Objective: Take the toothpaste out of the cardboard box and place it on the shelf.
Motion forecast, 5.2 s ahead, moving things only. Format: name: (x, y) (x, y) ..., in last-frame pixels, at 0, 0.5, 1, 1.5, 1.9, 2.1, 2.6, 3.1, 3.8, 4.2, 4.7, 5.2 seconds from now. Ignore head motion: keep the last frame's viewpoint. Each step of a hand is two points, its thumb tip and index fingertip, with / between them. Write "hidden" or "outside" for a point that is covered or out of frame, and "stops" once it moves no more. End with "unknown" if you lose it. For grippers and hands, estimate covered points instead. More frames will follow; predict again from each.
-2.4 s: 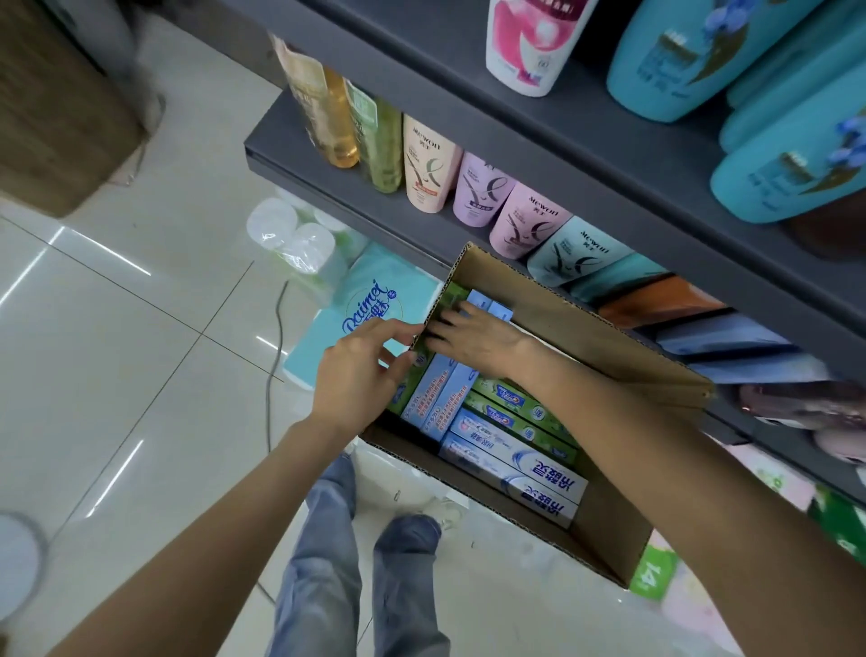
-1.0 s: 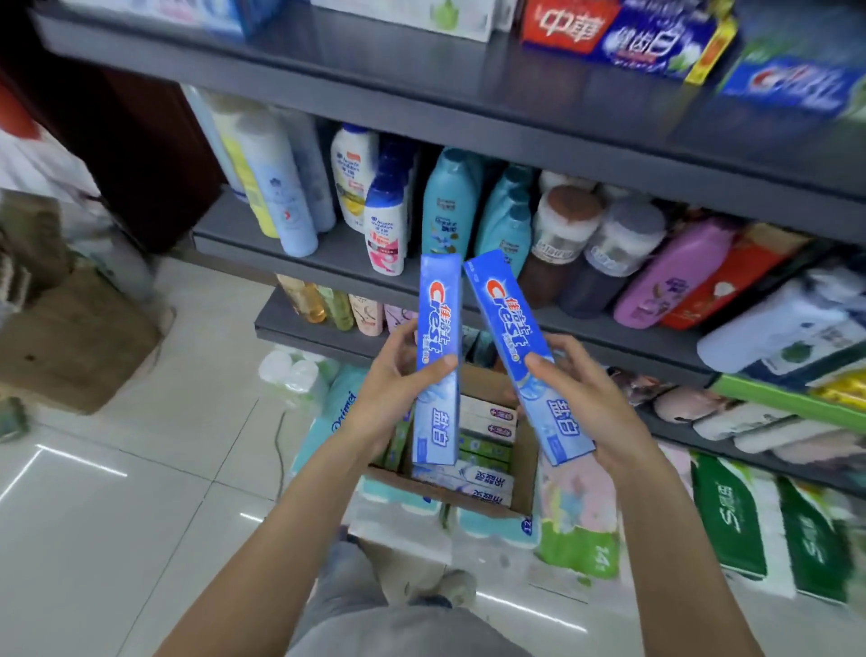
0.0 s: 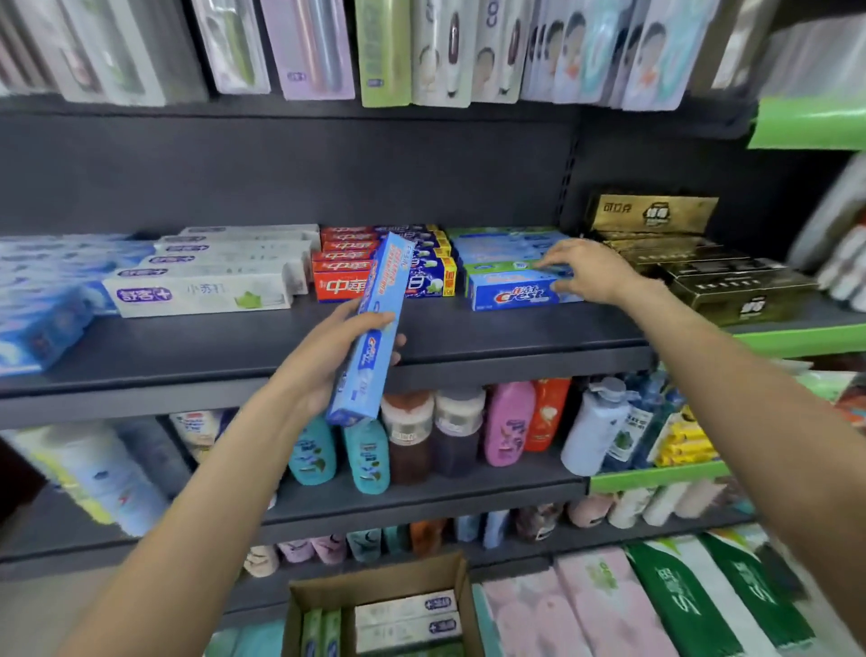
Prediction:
blue Crest toothpaste box: (522, 289) (543, 279) stops
blue Crest toothpaste box: (372, 329) (504, 269) (553, 302) (551, 293) stops
green Crest toothpaste box: hidden hidden hidden outside outside outside outside outside outside outside outside (353, 633)
green Crest toothpaste box: hidden hidden hidden outside outside outside outside outside outside outside outside (317, 643)
left hand: (397, 316)/(394, 307) (501, 266)/(470, 238) (488, 309)/(460, 273) (451, 472)/(457, 475) outside outside/(272, 655) outside outside outside outside outside outside/(314, 627)
right hand: (551, 289)/(537, 263) (519, 312)/(522, 288) (592, 289)/(579, 263) (477, 459)/(466, 457) outside outside/(326, 654) outside/(317, 626) outside/(346, 619) outside/(342, 654) outside/(336, 656) outside/(336, 646) (310, 652)/(351, 598)

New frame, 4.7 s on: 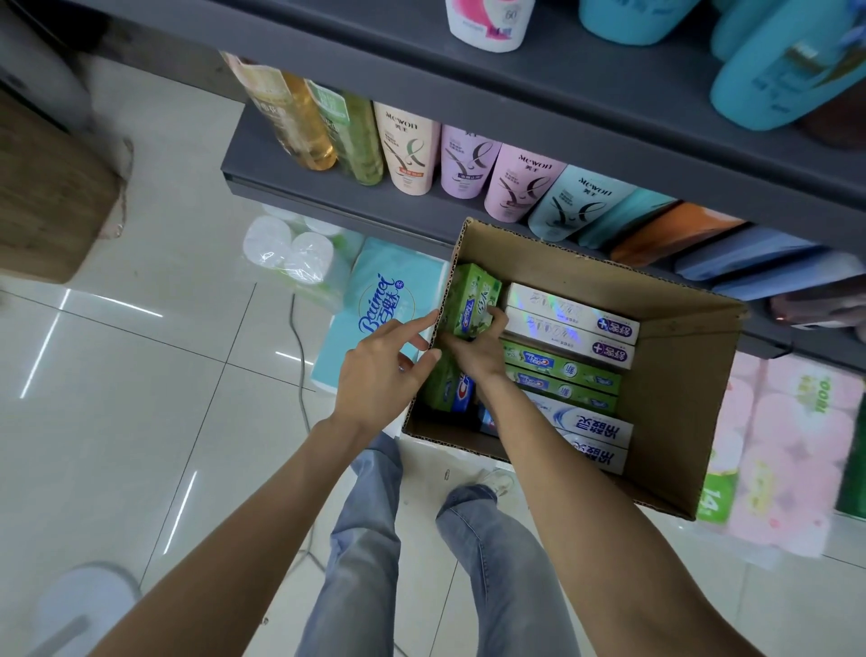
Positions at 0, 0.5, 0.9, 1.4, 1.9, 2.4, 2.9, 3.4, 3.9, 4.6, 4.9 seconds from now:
green Crest toothpaste box: (476, 332) (570, 337) (783, 398) outside hidden hidden hidden hidden hidden hidden hidden
green Crest toothpaste box: (456, 332) (540, 337) outside hidden hidden hidden hidden hidden hidden hidden hidden
left hand: (436, 349)/(440, 314) (555, 434)/(548, 315) outside/(776, 309) unknown
right hand: (439, 332)/(481, 310) (519, 341)/(594, 294) outside unknown

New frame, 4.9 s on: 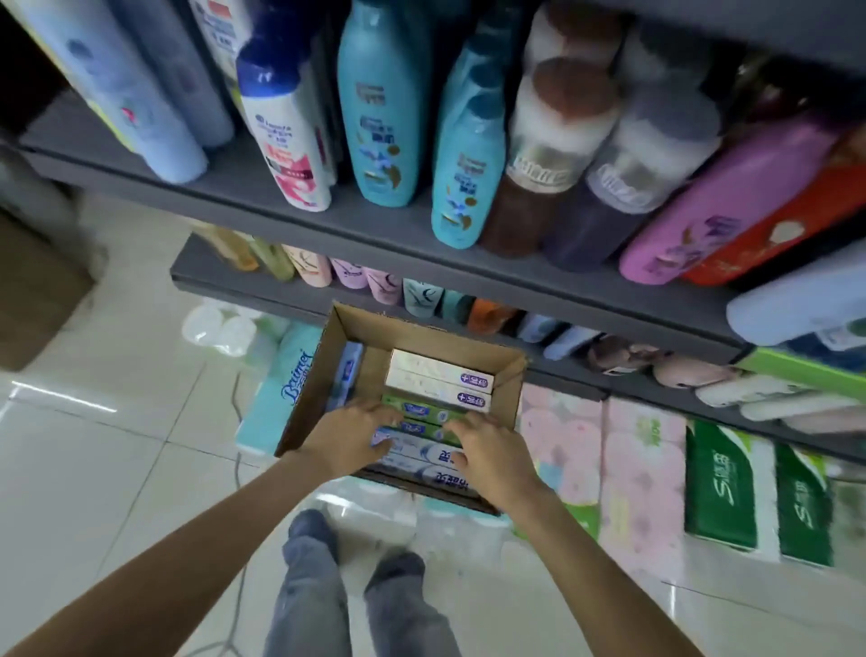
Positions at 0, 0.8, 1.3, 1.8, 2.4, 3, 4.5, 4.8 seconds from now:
white and blue Lengsuanling toothpaste box: (419, 450) (420, 434) (428, 346) (476, 374) (514, 394) (467, 441) outside hidden
white and blue Lengsuanling toothpaste box: (417, 471) (415, 457) (396, 371) (361, 360) (426, 410) (366, 416) hidden outside
left hand: (396, 435)/(400, 416) (382, 456)/(402, 406) (401, 350)/(383, 324) (376, 322)/(404, 322) (502, 394)/(493, 346) (494, 455)/(476, 342) unknown
right hand: (457, 444)/(447, 423) (427, 467)/(417, 405) (396, 397)/(447, 327) (483, 375)/(473, 366) (478, 368)/(555, 276) (513, 356)/(496, 272) outside unknown

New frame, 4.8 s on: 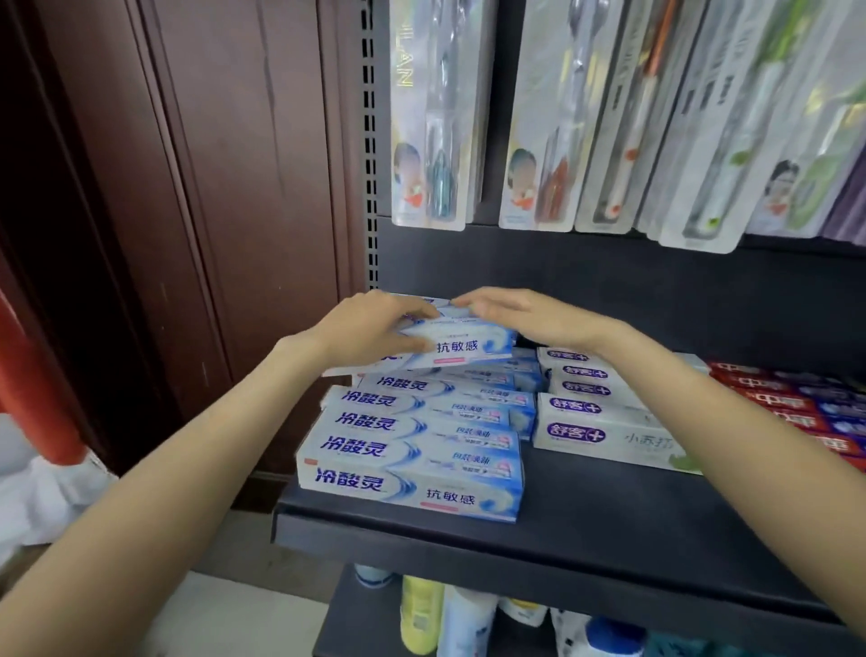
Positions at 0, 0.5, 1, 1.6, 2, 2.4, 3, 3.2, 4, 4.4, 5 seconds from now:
white and blue Lengsuanling toothpaste box: (426, 345) (474, 319) (449, 332) stops
left hand: (434, 341)/(441, 310) (443, 373)/(446, 339) (472, 384)/(472, 359) outside outside outside outside outside outside outside outside
right hand: (468, 313)/(449, 311) (519, 326)/(509, 299) (517, 356)/(511, 337) outside outside outside outside outside outside outside outside

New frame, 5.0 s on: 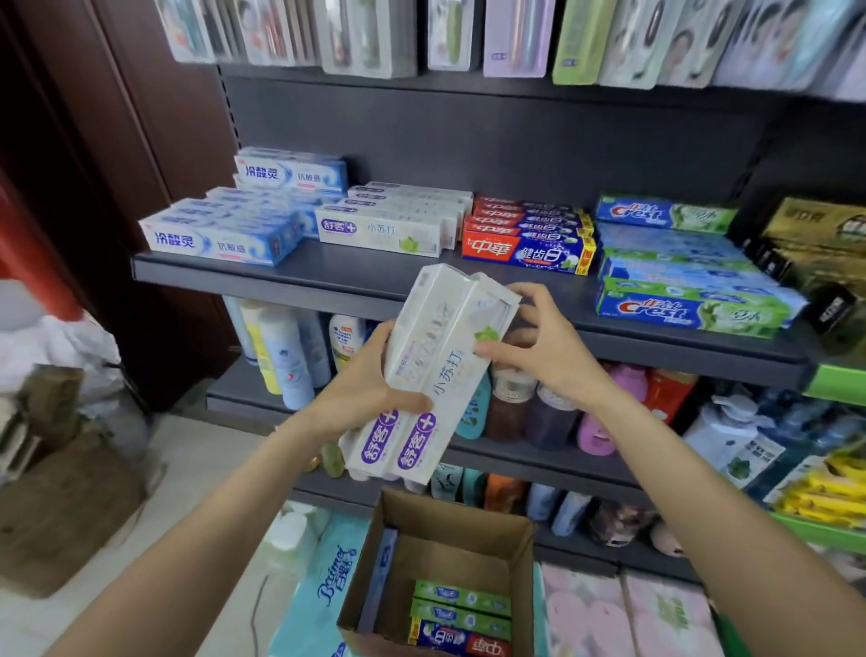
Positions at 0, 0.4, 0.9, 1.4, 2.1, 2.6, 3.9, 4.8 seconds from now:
pair of white Saky toothpaste boxes: (433, 375) (372, 303) (326, 185) (371, 225) (346, 214) (373, 250) hidden hidden
green Crest toothpaste box: (463, 597) hidden hidden hidden hidden hidden (464, 598) (473, 537)
green Crest toothpaste box: (460, 619) hidden hidden hidden hidden hidden (447, 608) (451, 546)
left hand: (432, 406)/(419, 337) (366, 337)/(370, 265) (308, 207)/(343, 145) (356, 239)/(399, 202) (330, 240)/(374, 206) (362, 248)/(372, 234) (364, 561)/(364, 540) (408, 552)/(393, 518)
right hand: (474, 348)/(496, 294) (434, 223)/(427, 208) (411, 159)/(405, 137) (436, 236)/(439, 207) (421, 221)/(449, 165) (416, 254)/(426, 232) (435, 600)/(405, 587) (449, 539)/(452, 505)

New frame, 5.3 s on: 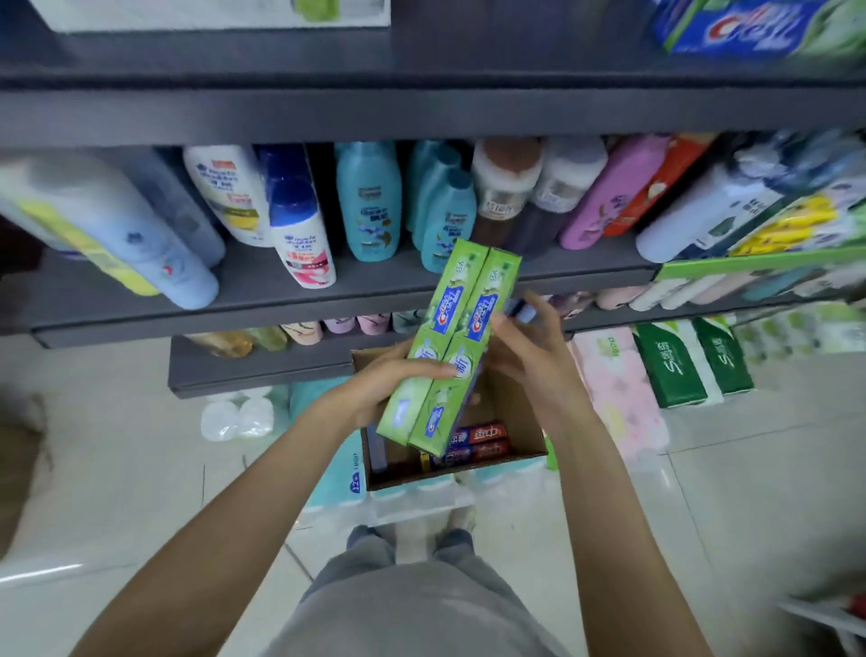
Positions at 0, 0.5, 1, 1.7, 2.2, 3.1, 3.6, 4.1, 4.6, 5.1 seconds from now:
green Crest toothpaste box: (467, 352) (485, 346) (622, 328) outside outside outside outside hidden hidden hidden
green Crest toothpaste box: (432, 341) (446, 337) (640, 308) outside outside outside outside hidden hidden hidden
pair of red and blue Zhonghua toothpaste boxes: (467, 446) (467, 446) (467, 446) (467, 446) (467, 446) (467, 446) (467, 446) (467, 446) (453, 454) (451, 418)
left hand: (460, 391)/(467, 354) (481, 381)/(473, 342) (620, 338)/(609, 303) outside outside outside (724, 94)/(710, 88) (375, 435)/(347, 415) (366, 453)/(354, 426) (382, 442)/(347, 416)
right hand: (487, 317)/(510, 293) (487, 310)/(513, 305) (640, 319)/(623, 260) outside outside outside (779, 85)/(737, 82) (475, 417)/(455, 400) (425, 458)/(411, 459) (438, 426)/(419, 400)

